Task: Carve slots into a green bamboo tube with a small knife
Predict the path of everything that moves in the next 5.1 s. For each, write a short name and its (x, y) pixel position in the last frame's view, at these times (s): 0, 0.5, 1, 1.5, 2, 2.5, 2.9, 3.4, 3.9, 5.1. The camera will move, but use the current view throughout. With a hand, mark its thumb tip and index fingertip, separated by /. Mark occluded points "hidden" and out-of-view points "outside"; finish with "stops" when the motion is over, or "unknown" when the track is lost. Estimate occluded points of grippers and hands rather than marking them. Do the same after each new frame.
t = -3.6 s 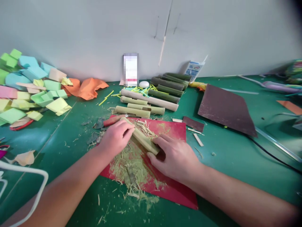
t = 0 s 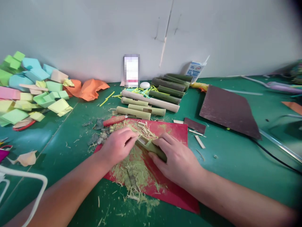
left hand: (135, 135)/(138, 136) (134, 134)/(135, 136) (134, 135)/(135, 136) (136, 137)/(138, 138) (130, 131)/(131, 130) (131, 131)/(133, 129) (133, 133)/(134, 135) (138, 139)/(141, 139) (129, 125)/(131, 124) (136, 134)/(137, 137)
right hand: (154, 151)/(154, 147) (154, 154)/(155, 150) (155, 154)/(155, 146) (154, 151)/(155, 146) (156, 150)/(156, 144) (154, 148)/(155, 142) (155, 150)/(153, 144) (155, 149)/(152, 145) (155, 150)/(151, 139) (153, 154)/(149, 145)

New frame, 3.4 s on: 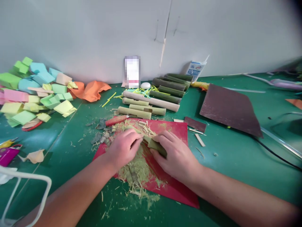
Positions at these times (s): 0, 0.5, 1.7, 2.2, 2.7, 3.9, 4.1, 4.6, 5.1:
left hand: (138, 138)/(141, 137) (129, 124)/(132, 124) (136, 133)/(137, 135) (129, 127)/(130, 123) (135, 129)/(133, 134) (136, 133)/(135, 138) (136, 132)/(136, 136) (135, 133)/(136, 137) (130, 127)/(131, 127)
right hand: (154, 147)/(152, 143) (154, 148)/(150, 138) (152, 152)/(149, 144) (153, 150)/(149, 143) (153, 150)/(149, 143) (153, 152)/(151, 146) stops

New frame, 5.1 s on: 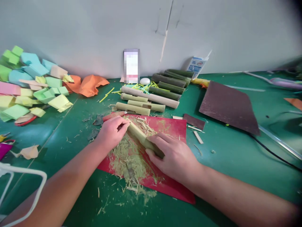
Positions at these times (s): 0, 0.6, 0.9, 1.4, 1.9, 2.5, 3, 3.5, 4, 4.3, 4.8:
slotted green bamboo tube: (145, 140) (147, 137) (146, 136) (146, 136) stops
small piece of sandpaper: (124, 125) (122, 121) (121, 121) (120, 119) (119, 118) (120, 124) (117, 126) (119, 128) stops
left hand: (129, 123)/(130, 124) (127, 121)/(128, 119) (136, 130)/(138, 131) (133, 126)/(133, 128) (123, 119)/(125, 115) (126, 124)/(126, 122) (124, 128)/(124, 125) (127, 131)/(126, 127) (129, 132)/(127, 130) stops
right hand: (151, 150)/(147, 141) (150, 147)/(151, 140) (150, 148)/(151, 142) (151, 148)/(152, 142) (155, 143)/(153, 135) (161, 138)/(156, 129) (143, 139)/(144, 131) (139, 135)/(140, 129) (139, 137)/(142, 133) stops

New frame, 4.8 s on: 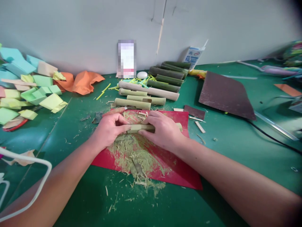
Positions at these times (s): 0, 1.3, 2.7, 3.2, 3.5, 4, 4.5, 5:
small piece of sandpaper: (123, 124) (123, 116) (122, 123) (124, 122) (123, 123) (124, 122) (127, 122) (124, 116)
left hand: (132, 126)/(129, 126) (126, 117)/(125, 118) (133, 125)/(129, 126) (134, 123)/(129, 125) (135, 125)/(130, 127) (134, 121)/(130, 124) (136, 122)/(132, 124) (127, 117)/(128, 118)

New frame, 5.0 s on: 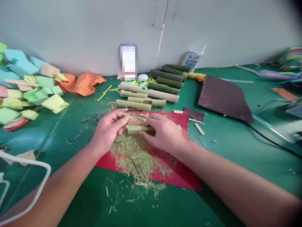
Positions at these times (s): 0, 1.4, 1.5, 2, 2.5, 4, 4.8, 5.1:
small piece of sandpaper: (126, 117) (123, 126) (123, 126) (123, 127) (122, 128) hidden hidden hidden
left hand: (129, 118)/(129, 119) (130, 126)/(132, 125) (131, 127)/(132, 125) (131, 129)/(132, 126) (131, 130)/(132, 128) (135, 131)/(138, 132) (135, 130)/(138, 131) (140, 132)/(142, 132)
right hand: (142, 131)/(146, 129) (149, 133)/(147, 127) stops

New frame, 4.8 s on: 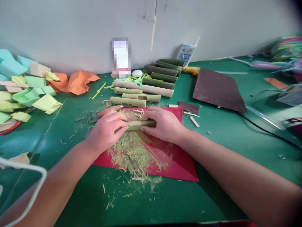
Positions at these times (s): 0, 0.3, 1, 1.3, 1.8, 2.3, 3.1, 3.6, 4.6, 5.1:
left hand: (131, 126)/(134, 127) (135, 128)/(138, 128) (134, 127)/(137, 127) (134, 128)/(137, 128) (134, 127)/(136, 129) (135, 129)/(137, 130) (136, 128)/(138, 129) stops

